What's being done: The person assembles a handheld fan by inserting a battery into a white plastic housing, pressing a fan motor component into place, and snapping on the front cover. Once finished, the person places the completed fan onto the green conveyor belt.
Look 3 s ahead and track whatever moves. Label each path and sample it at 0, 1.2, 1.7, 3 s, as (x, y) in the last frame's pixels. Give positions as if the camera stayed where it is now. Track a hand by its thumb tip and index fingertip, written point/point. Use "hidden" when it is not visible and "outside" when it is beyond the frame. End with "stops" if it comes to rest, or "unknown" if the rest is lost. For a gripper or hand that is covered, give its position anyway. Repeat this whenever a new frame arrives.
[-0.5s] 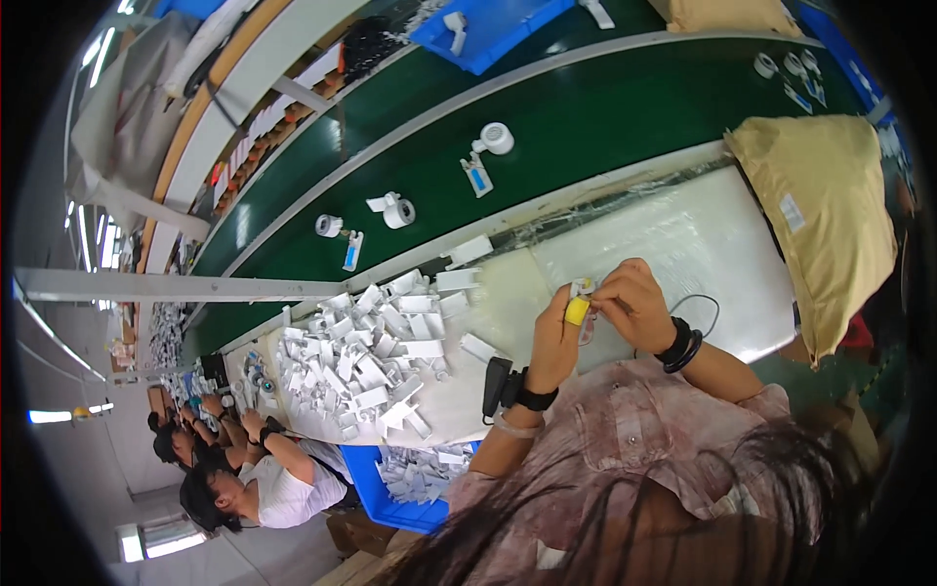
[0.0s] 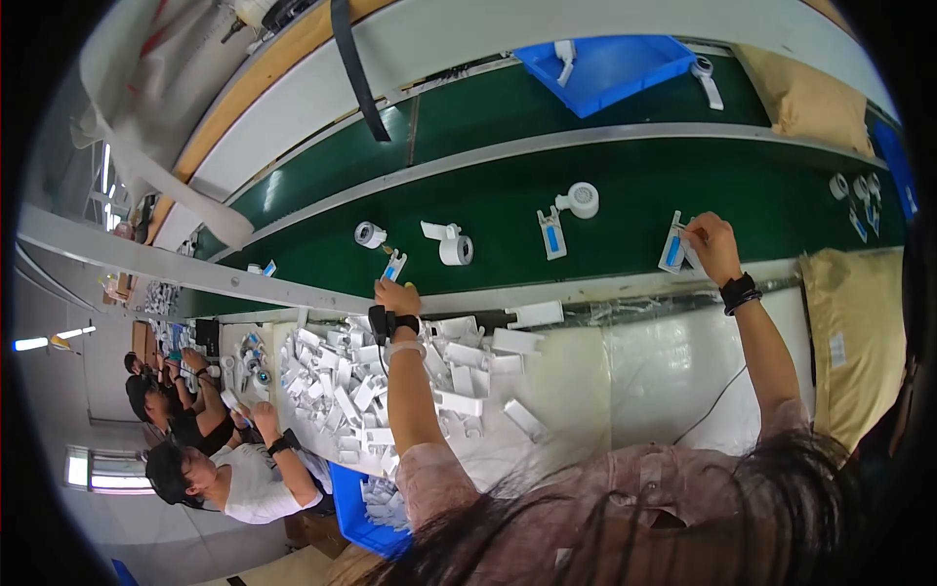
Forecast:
white handheld fan with blue battery: (681, 246) (704, 257) stops
white handheld fan with blue battery: (385, 253) (731, 499) (735, 531) (764, 571)
left hand: (404, 285)/(382, 275) (607, 428)/(625, 396) (627, 431)/(645, 387) (659, 473)/(676, 439)
right hand: (689, 235)/(691, 233) (657, 397)/(658, 374) (676, 447)/(668, 447) (694, 467)/(701, 468)

